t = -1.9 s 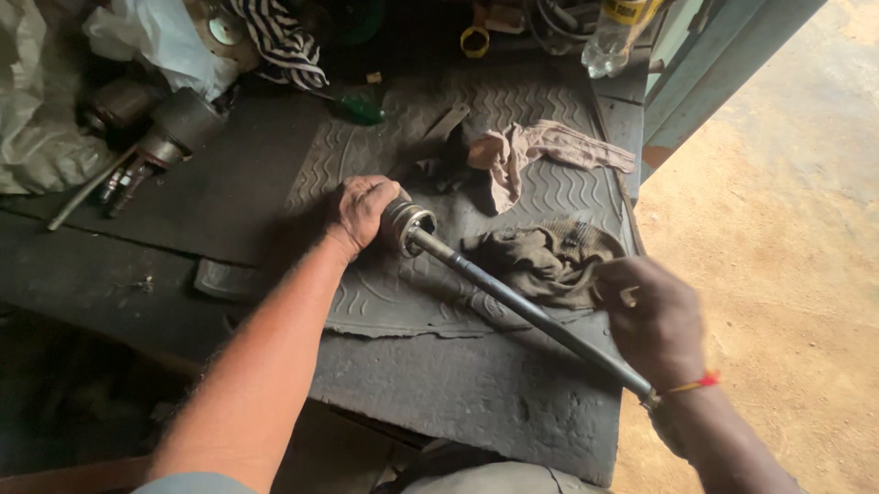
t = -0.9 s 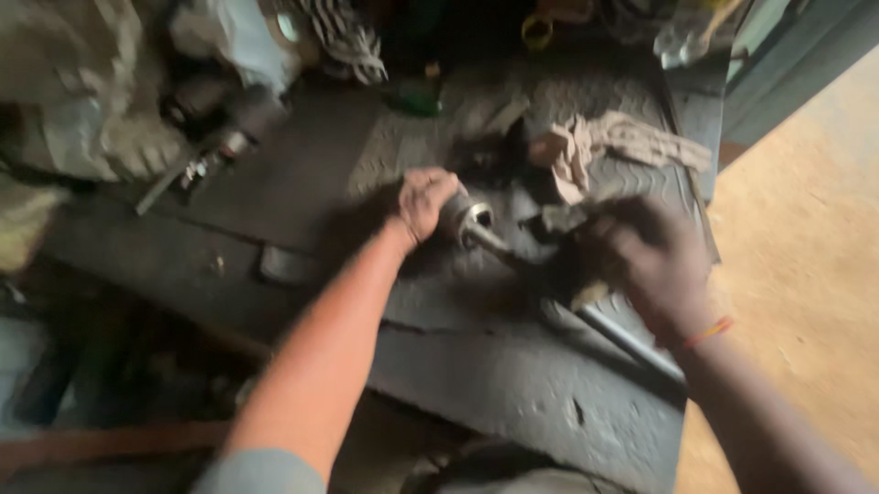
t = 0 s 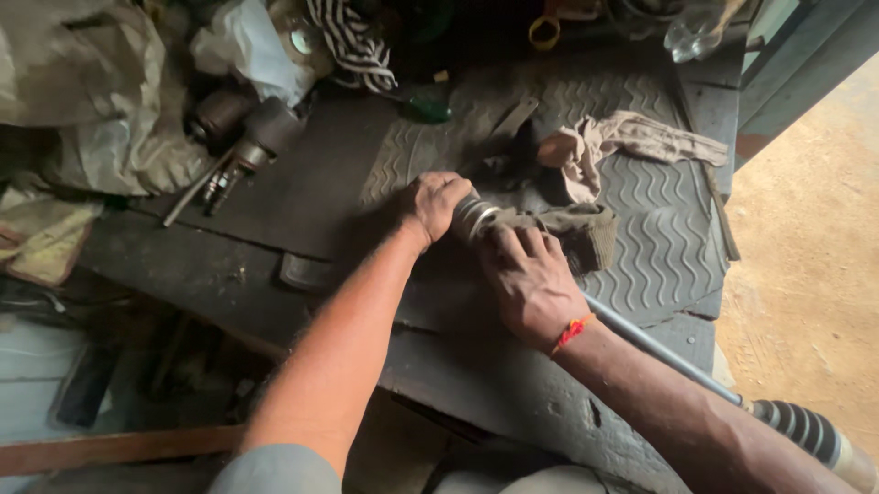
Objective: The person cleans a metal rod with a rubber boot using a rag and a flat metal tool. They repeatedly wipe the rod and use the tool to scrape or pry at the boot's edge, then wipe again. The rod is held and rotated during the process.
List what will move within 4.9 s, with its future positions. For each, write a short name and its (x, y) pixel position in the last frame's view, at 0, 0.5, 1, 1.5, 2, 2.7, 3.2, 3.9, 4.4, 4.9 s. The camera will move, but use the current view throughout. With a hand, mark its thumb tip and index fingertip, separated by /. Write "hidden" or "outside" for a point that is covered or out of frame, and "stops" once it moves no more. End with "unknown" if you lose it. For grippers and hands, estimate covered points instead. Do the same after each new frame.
metal axle rod with rubber boot: (618, 322) (610, 312) (602, 304) (612, 319) (618, 325) (624, 318) (587, 299) (598, 325) (595, 330) (620, 301)
dark olive rag: (560, 233) (564, 231) (567, 227) (565, 237) (556, 245) (556, 238) (607, 257) (620, 266) (618, 264) (657, 273)
left hand: (466, 186)/(468, 195) (467, 189)/(469, 197) (464, 182)/(470, 196) (468, 182)/(472, 193) (469, 195)/(474, 205) (469, 181)/(477, 196) (465, 182)/(471, 199) (466, 199)/(468, 207) (449, 195)/(462, 206) (449, 195)/(464, 199)
right hand: (501, 282)/(479, 236) (562, 258)/(550, 243) (498, 258)/(476, 242) (476, 249)/(485, 220) (486, 314)/(482, 254) (467, 324)/(470, 286) (647, 315)/(668, 316) (627, 371)/(630, 330) (644, 343)/(663, 315) (713, 317)/(727, 281)

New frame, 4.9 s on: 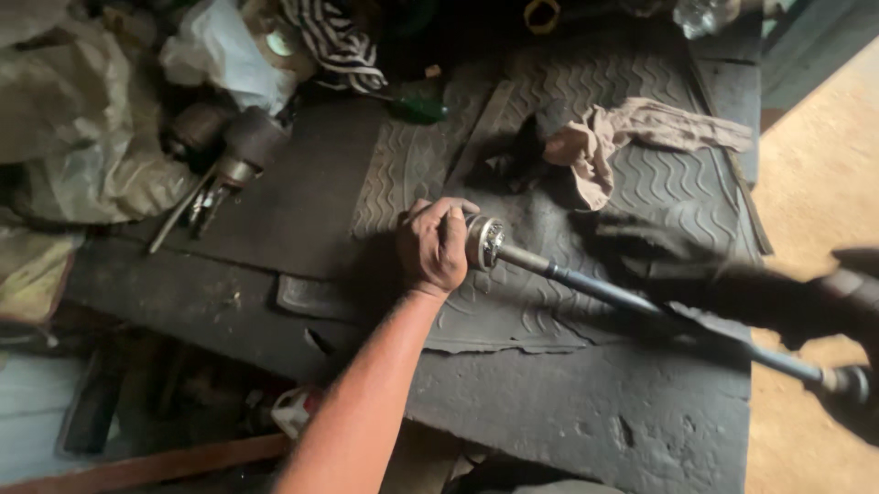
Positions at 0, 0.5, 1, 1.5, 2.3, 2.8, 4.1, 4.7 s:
metal axle rod with rubber boot: (652, 310) (647, 282) (641, 273) (623, 270) (631, 275) (639, 284) (657, 289) (636, 273)
dark olive rag: (687, 272) (671, 252) (552, 214) (564, 211) (594, 234) (580, 223) (598, 234) (599, 229)
left hand: (454, 208)/(469, 208) (461, 212)/(474, 206) (461, 209)/(469, 204) (455, 213)/(466, 209) (457, 225)/(469, 208) (452, 232)/(464, 214) (450, 233)/(455, 219) (456, 244)/(456, 223)
right hand: (755, 319)/(766, 277) (731, 297)/(736, 283) (490, 252)/(488, 226) (499, 214)/(511, 215) (604, 240)/(606, 214) (497, 244)/(498, 238) (584, 265)/(585, 256) (590, 266)/(594, 256)

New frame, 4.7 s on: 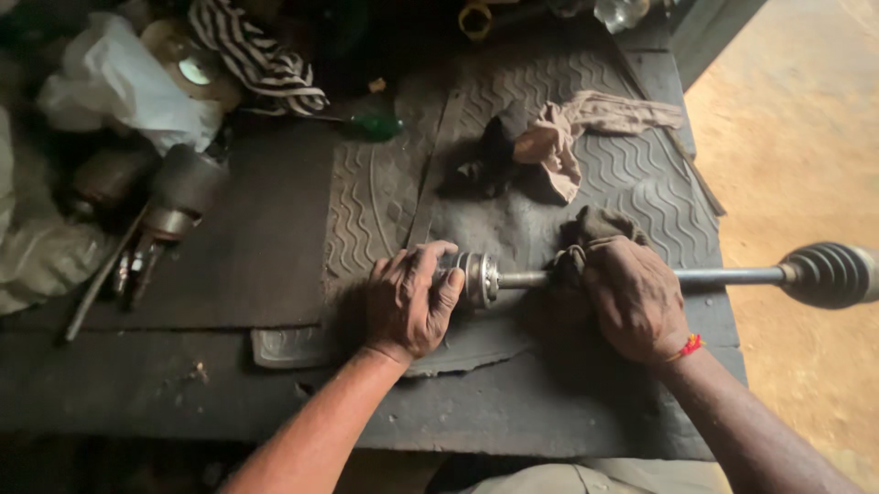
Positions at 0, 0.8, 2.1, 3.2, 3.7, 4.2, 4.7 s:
metal axle rod with rubber boot: (646, 279) (627, 275) (648, 287) (635, 286) (653, 289) (649, 239) (639, 246)
dark olive rag: (593, 239) (601, 241) (594, 243) (581, 238) (609, 247) (607, 217) (645, 222)
left hand: (460, 274)/(451, 251) (462, 272)/(453, 249) (462, 274)/(456, 251) (473, 285)/(452, 249) (486, 320)/(450, 245) (495, 291)/(456, 222) (494, 296)/(471, 228)
right hand: (591, 275)/(593, 265) (591, 272)/(593, 260) (584, 269)/(581, 259) (495, 256)/(510, 255) (591, 250)/(607, 259) (622, 193)/(630, 205) (689, 172)/(671, 183)

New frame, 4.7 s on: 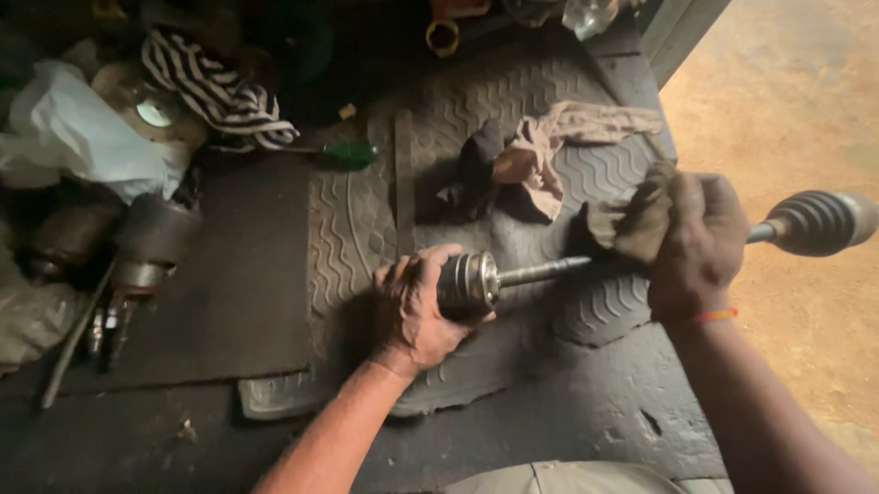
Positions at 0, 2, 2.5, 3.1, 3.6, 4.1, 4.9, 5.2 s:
metal axle rod with rubber boot: (632, 255) (642, 266) (652, 262) (658, 259) (668, 254) (652, 259) (652, 256) (658, 254)
dark olive rag: (635, 222) (594, 205) stops
long flat metal blade: hidden hidden (612, 264) (706, 257) (729, 274) (722, 298) (703, 264) (704, 266)
right hand: (676, 176)/(659, 188) (598, 58)/(592, 33) (600, 337)/(600, 320) (567, 271)/(573, 261) (585, 259)/(593, 251) (549, 265)/(560, 257) (566, 261)/(575, 257) (548, 268)/(557, 266)

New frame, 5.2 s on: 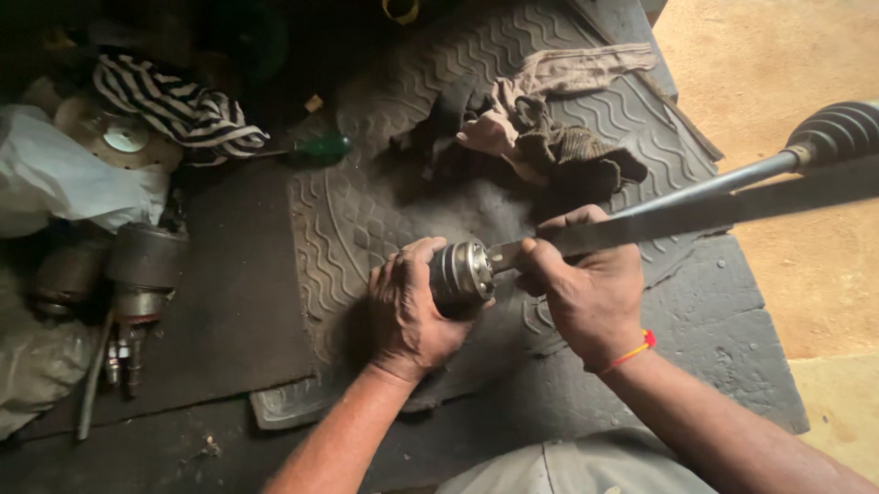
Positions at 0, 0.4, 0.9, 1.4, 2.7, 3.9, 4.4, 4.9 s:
long flat metal blade: (700, 215) (718, 230) (736, 271) (710, 268) (725, 293) (685, 294) (710, 262) (714, 254)
right hand: (530, 240)/(539, 236) (555, 234)/(567, 232) (554, 265)/(567, 256) (529, 254)/(537, 243) (529, 267)/(534, 254) (517, 263)/(528, 254) (551, 245)/(559, 234) (543, 233)/(549, 224)

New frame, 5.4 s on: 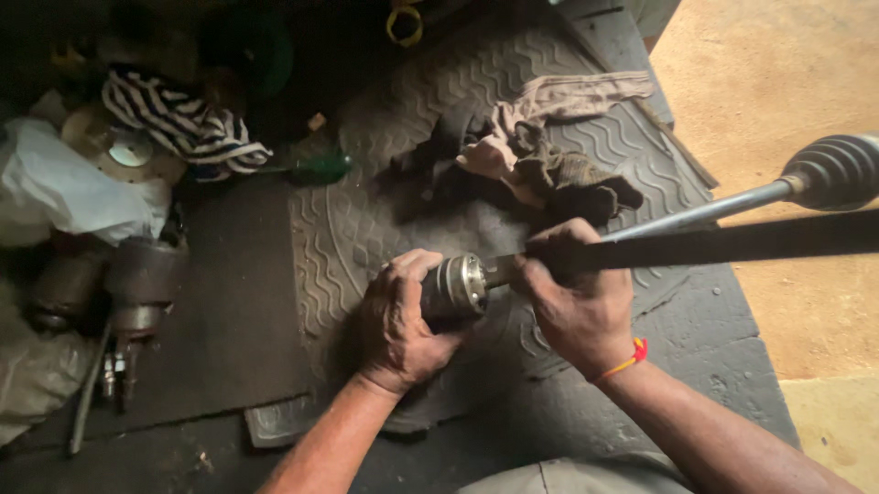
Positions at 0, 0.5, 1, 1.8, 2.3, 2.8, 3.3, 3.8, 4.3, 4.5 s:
metal axle rod with rubber boot: (646, 228) (650, 231) (648, 234) (643, 231) (652, 237) (658, 235) (651, 240) (637, 244) (613, 243) (616, 240)
long flat metal blade: (700, 246) (704, 260) (689, 263) (687, 260) outside outside outside (722, 248) (652, 235) (658, 254)
left hand: (479, 319)/(440, 257) (485, 327)/(444, 250) (479, 328)/(446, 268) (473, 323)/(445, 270) (487, 326)/(451, 265) (492, 326)/(453, 260) (487, 328)/(453, 257) (481, 329)/(457, 264) (471, 278)/(435, 218) (470, 285)/(437, 216)
right hand: (525, 252)/(535, 247) (545, 257)/(554, 248) (546, 266)/(555, 255) (529, 269)/(540, 253) (747, 248)/(757, 235) (744, 238)/(760, 228) (848, 235)/(855, 234) (669, 250)/(656, 249) (609, 244)/(599, 249) (604, 261)/(594, 257)

